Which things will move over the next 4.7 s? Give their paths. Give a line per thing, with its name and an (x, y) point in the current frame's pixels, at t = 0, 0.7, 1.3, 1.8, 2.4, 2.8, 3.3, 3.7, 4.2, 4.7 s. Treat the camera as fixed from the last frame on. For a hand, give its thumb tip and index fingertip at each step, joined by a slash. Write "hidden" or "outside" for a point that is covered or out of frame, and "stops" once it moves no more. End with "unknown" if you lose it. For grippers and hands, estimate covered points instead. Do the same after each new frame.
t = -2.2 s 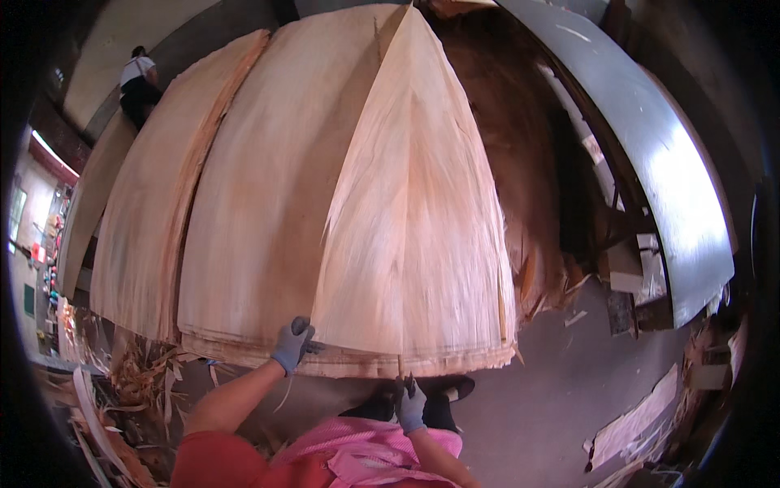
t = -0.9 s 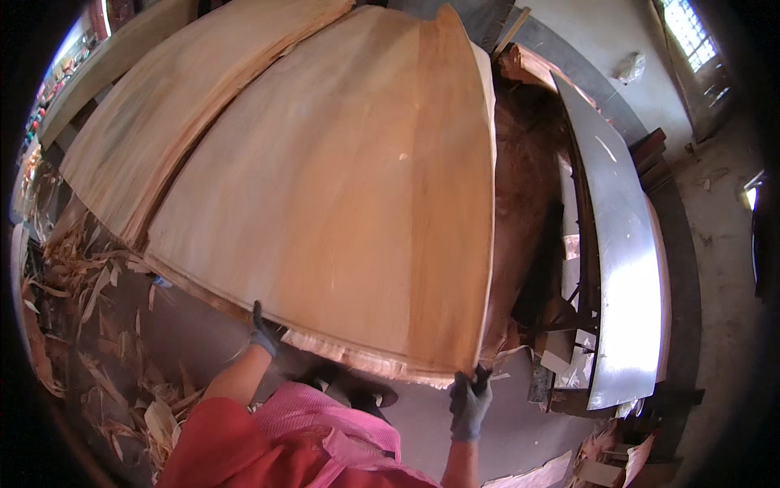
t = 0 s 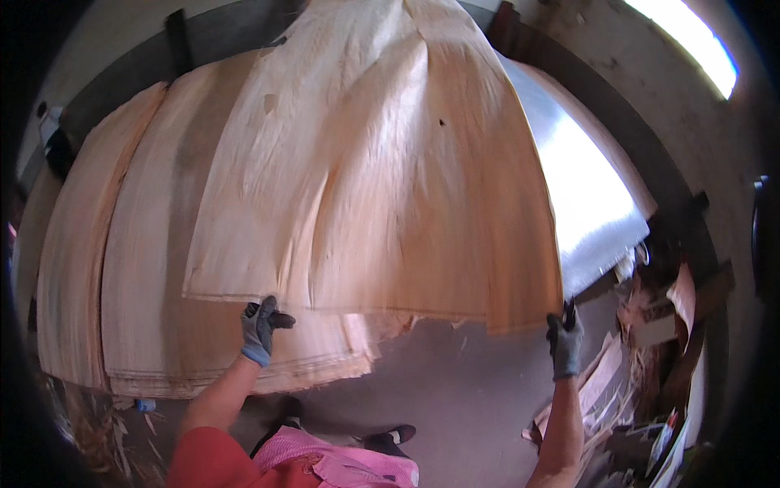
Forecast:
large pale wood veneer sheet: (372, 159) (513, 175) (536, 166) (542, 172) (582, 171) (584, 169) (555, 173) (553, 173) (561, 167) (561, 167)
black utility knife: (569, 315) (633, 272) (643, 256) (643, 252) (643, 249) (644, 244) (646, 237) (644, 233) (645, 228) (646, 223)
left hand: (272, 298)/(273, 304) (502, 251)/(500, 262) (556, 266)/(557, 275) (549, 285)/(552, 285) (550, 273)/(552, 282) (545, 273)/(546, 285) (575, 263)/(573, 269) (577, 262)/(576, 267) (571, 266)/(573, 271) (568, 261)/(569, 267)
right hand: (552, 317)/(563, 298) (626, 275)/(631, 265) (639, 258)/(641, 249) (641, 270)/(643, 263) (639, 252)/(638, 248) (641, 250)/(640, 245) (642, 238)/(640, 231) (640, 235)/(639, 228) (640, 233)/(639, 228) (640, 222)/(641, 222)

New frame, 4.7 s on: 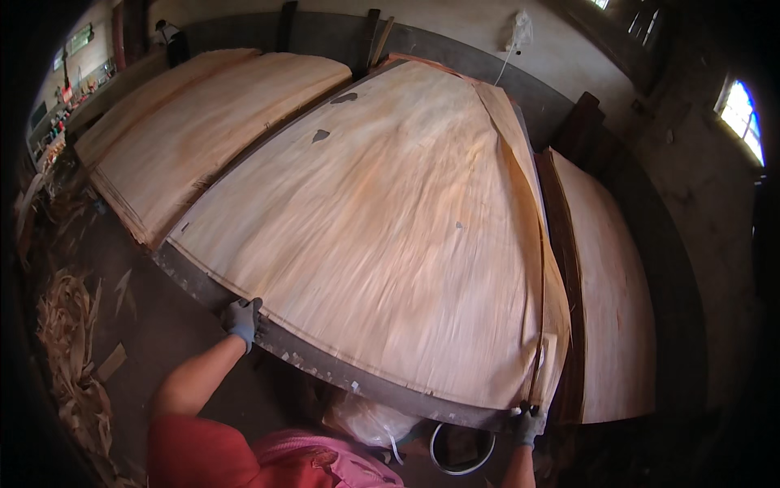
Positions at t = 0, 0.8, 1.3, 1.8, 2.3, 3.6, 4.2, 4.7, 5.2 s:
large pale wood veneer sheet: (378, 226) (391, 217) (401, 217) (399, 216) (408, 220) (416, 264) stops
long thin bamboo stick: (540, 244) (537, 263) (544, 267) (527, 258) (524, 265) (405, 249) (396, 240) stops
black utility knife: (533, 411) (529, 420) (533, 413) (519, 402) (507, 429) (381, 361) (396, 440) outside outside
strip of white paper tape: hidden hidden hidden hidden hidden hidden (389, 440) (409, 484) outside
left hand: (258, 302)/(255, 308) (251, 303)/(250, 311) (249, 298)/(249, 307) (246, 299)/(245, 309) (251, 301)/(250, 310) (237, 295)/(239, 310) (319, 379)/(329, 376) (384, 470)/(391, 466) outside
right hand: (523, 403)/(526, 404) (519, 420)/(527, 413) (525, 409)/(524, 409) (508, 398)/(510, 400) (498, 426)/(498, 424) (385, 367)/(392, 354) (385, 441)/(398, 434) outside outside

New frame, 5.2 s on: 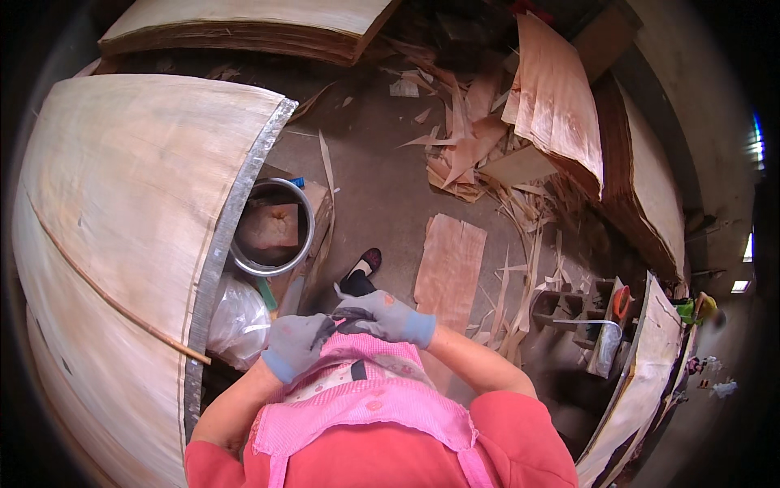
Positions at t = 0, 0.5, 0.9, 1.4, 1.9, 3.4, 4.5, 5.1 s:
black utility knife: (349, 315) (352, 243) (329, 200) (314, 204) (308, 205) (412, 55) hidden (243, 90)
strip of white paper tape: (338, 322) (324, 289) (295, 216) (291, 224) (261, 353) (414, 66) (157, 81) (166, 100)
left hand: (326, 333)/(328, 326) (276, 259)/(287, 245) (273, 234)/(268, 233) (283, 227)/(277, 230) (242, 414)/(240, 416) (405, 56)/(407, 63) (139, 83)/(141, 83) (122, 118)/(124, 122)
right hand: (348, 329)/(337, 315) (343, 261)/(339, 258) (329, 210)/(326, 194) (305, 215)/(301, 205) (299, 209)/(299, 201) (404, 54)/(398, 59) (269, 31)/(261, 32) (247, 88)/(240, 90)

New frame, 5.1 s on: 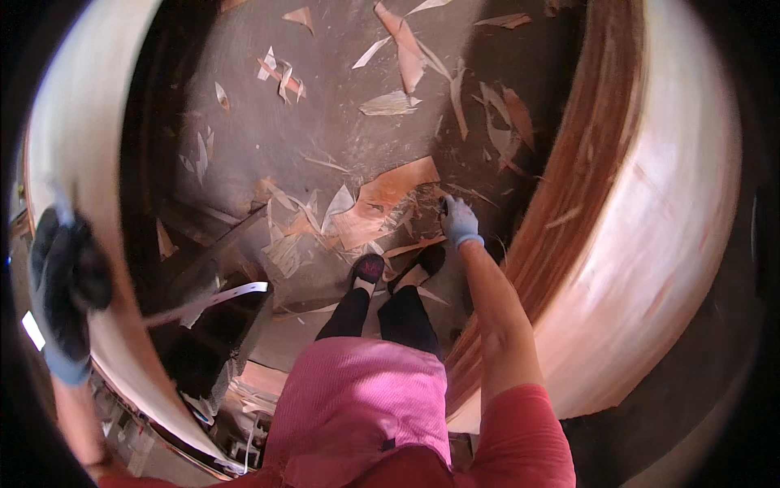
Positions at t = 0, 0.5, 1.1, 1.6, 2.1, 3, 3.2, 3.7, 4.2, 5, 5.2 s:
black utility knife: (444, 206) (422, 191) (446, 231) (584, 122) outside hidden hidden hidden hidden hidden hidden
strip of white paper tape: (183, 310) (173, 363) (138, 284) (69, 203) hidden hidden hidden hidden hidden hidden hidden
reddish veneer scrap: (385, 203) (377, 214) (400, 196) (556, 49) hidden hidden hidden hidden hidden hidden hidden
left hand: (79, 241)/(87, 231) (85, 311)/(89, 296) (98, 245)/(110, 250) (134, 237)/(138, 246) outside unknown
right hand: (443, 215)/(446, 197) (428, 193)/(426, 188) (441, 235)/(444, 226) (580, 127)/(582, 113) outside unknown

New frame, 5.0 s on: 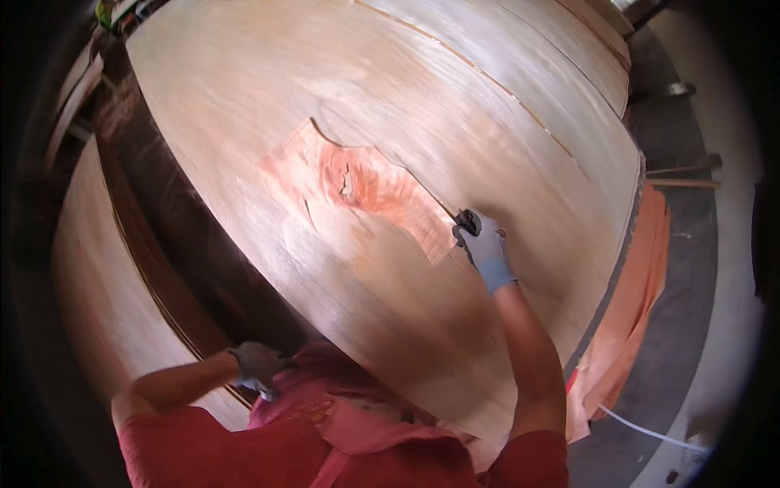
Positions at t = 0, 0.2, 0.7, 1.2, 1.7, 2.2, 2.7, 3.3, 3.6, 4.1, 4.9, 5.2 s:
black utility knife: (467, 222) (470, 229) (470, 225) (394, 181) (381, 172) (416, 222) (478, 253) (381, 170) (399, 177) (452, 242) (508, 238) (508, 238)
reddish veneer scrap: (360, 183) (365, 189) (352, 184) (362, 184) (360, 186) (374, 186) (377, 190) (369, 191) (375, 196) (383, 193) (378, 190) (370, 188)
left hand: (272, 400)/(291, 371) (268, 401)/(285, 374) (327, 226)/(332, 197) (368, 201)/(366, 171) (370, 202)/(368, 173) (376, 209)/(380, 173) (377, 211)/(381, 175) (378, 214)/(380, 177) (377, 211)/(381, 175) (377, 209)/(381, 174) (375, 210)/(381, 172) (369, 211)/(367, 153)
right hand: (454, 234)/(459, 231) (460, 235)/(467, 229) (467, 236)/(466, 224) (407, 199)/(399, 171) (399, 197)/(388, 165) (437, 244)/(422, 214) (492, 259)/(476, 234) (413, 179)/(384, 164) (430, 186)/(400, 172) (470, 268)/(458, 235) (409, 222)/(409, 200) (404, 222)/(409, 206)

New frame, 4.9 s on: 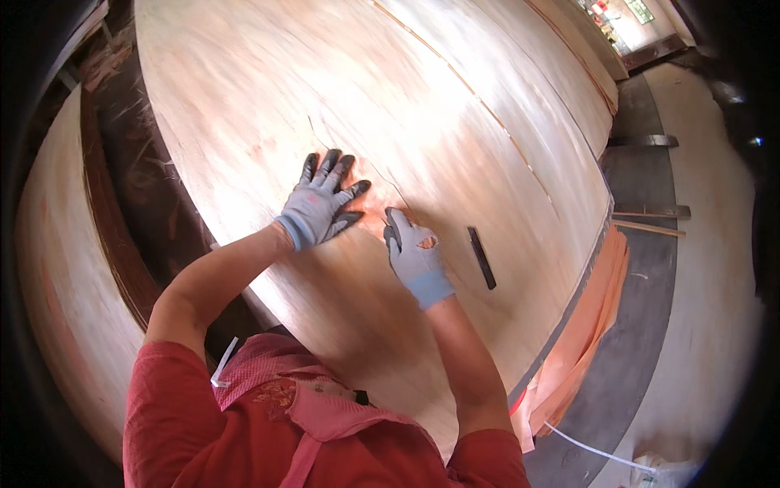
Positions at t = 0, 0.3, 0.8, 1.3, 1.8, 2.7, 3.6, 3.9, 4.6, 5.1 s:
strip of white paper tape: (224, 362) (224, 362) (224, 362) (224, 362) (224, 362) (211, 273) (317, 223) (316, 222) (395, 250) (395, 266)
reddish veneer scrap: (363, 195) (356, 192) (292, 145) (188, 232) hidden hidden hidden hidden hidden hidden
small reddish veneer patch: hidden hidden (367, 198) (361, 189) (352, 181) stops
left hand: (357, 215)/(369, 178) (352, 215)/(360, 158) (306, 167)/(320, 157) (180, 250)/(170, 242) (212, 356)/(220, 341) (210, 255)/(226, 263) (353, 188)/(358, 197) (335, 204)/(336, 216) (402, 248)/(398, 258) (415, 260)/(411, 267)
right hand: (390, 231)/(393, 210) (386, 230)/(391, 215) (383, 226)/(392, 213) (384, 199)/(381, 192) (392, 196)/(384, 180) (377, 202)/(373, 185) (378, 206)/(369, 179) (381, 210)/(359, 192) (448, 256)/(475, 230) (422, 284)/(428, 253)

